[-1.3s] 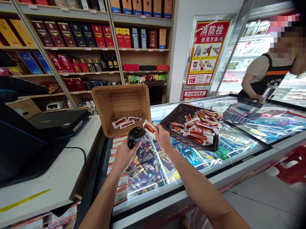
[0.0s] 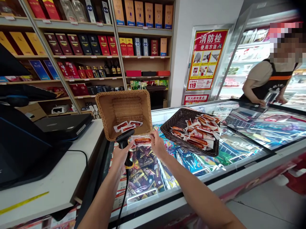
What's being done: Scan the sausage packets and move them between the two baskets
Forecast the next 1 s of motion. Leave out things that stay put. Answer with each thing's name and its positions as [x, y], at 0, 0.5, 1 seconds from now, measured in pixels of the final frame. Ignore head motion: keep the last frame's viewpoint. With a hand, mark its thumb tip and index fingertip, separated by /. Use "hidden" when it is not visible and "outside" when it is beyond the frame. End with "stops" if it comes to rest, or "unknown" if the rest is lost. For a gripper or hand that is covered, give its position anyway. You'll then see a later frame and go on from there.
red and white sausage packet: [142, 141] [142, 141] [153, 131]
right hand: [152, 135]/[148, 137] [144, 141]/[145, 141] [160, 130]/[158, 130]

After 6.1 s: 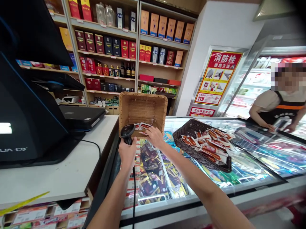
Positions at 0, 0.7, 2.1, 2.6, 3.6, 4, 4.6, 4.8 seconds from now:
black handheld barcode scanner: hidden [154, 140] [155, 140] [129, 134] [132, 134] [151, 139] [154, 141] [154, 141]
red and white sausage packet: [144, 130] [170, 137] [172, 137] hidden hidden hidden hidden hidden
red and white sausage packet: hidden [151, 125] [151, 125] [151, 125] [151, 132] [172, 142] [174, 142] [175, 143]
right hand: [147, 135]/[145, 133] [174, 142]/[168, 141] [177, 141]/[171, 139] [173, 138]/[170, 136] [153, 133]/[150, 132] [172, 145]/[167, 146] [175, 144]/[169, 144] [176, 145]/[169, 145]

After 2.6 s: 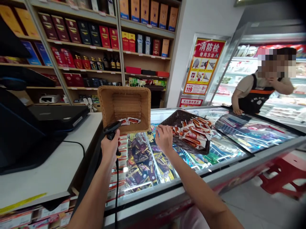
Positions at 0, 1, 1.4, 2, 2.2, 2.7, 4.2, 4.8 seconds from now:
black handheld barcode scanner: [111, 130] [115, 130] [134, 134] [137, 135] stops
red and white sausage packet: [134, 120] [136, 126] [155, 134] stops
left hand: [122, 130]/[117, 136] [123, 131]/[120, 137] [140, 140]/[131, 145] [142, 141]/[133, 147] [142, 141]/[133, 148] [143, 142]/[134, 148] [138, 143]/[129, 147] [141, 143]/[132, 147]
right hand: [157, 130]/[155, 128] [139, 127]/[137, 127] [157, 136]/[152, 138] [159, 136]/[153, 137] [160, 136]/[153, 137] [159, 136]/[153, 136] [157, 139]/[151, 139] [155, 140]/[151, 141]

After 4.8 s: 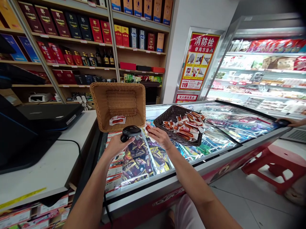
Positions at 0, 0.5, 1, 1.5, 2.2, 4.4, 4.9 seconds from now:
black handheld barcode scanner: [130, 132] [133, 135] [120, 128] [113, 124] [133, 129] [95, 129] [105, 127]
red and white sausage packet: [150, 131] [151, 133] [151, 128] [150, 129] [152, 125] hidden hidden
red and white sausage packet: [118, 120] [118, 120] [118, 120] [118, 120] [118, 120] [116, 123] [141, 138]
left hand: [135, 139]/[127, 144] [137, 141]/[128, 146] [128, 131]/[122, 138] [121, 124]/[119, 129] [138, 134]/[131, 140] [102, 128]/[102, 130] unknown
right hand: [150, 136]/[146, 137] [150, 136]/[146, 136] [151, 130]/[151, 127] [150, 129]/[153, 127] [153, 128]/[153, 125] [120, 126]/[119, 123] [140, 132]/[143, 132]

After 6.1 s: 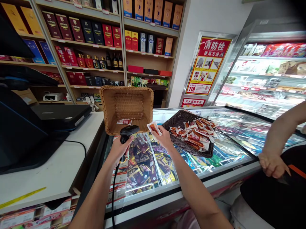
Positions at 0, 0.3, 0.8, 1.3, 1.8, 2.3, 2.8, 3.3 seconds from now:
black handheld barcode scanner: [128, 132] [136, 137] [136, 138] [110, 130] [100, 134] [109, 133] [130, 132] [137, 135]
red and white sausage packet: [124, 122] [124, 122] [124, 122] [124, 122] [117, 124] [133, 124] [154, 131] [159, 128]
left hand: [136, 136]/[128, 143] [141, 143]/[133, 148] [142, 144]/[131, 150] [118, 130]/[113, 137] [109, 132]/[108, 139] [118, 131]/[115, 139] [140, 136]/[132, 141] [144, 142]/[135, 147]
right hand: [152, 131]/[153, 130] [151, 132]/[152, 134] [151, 134]/[151, 135] [176, 125]/[179, 120] [124, 125]/[124, 122] [137, 123]/[137, 122] [153, 130]/[158, 130] [155, 129]/[160, 131]

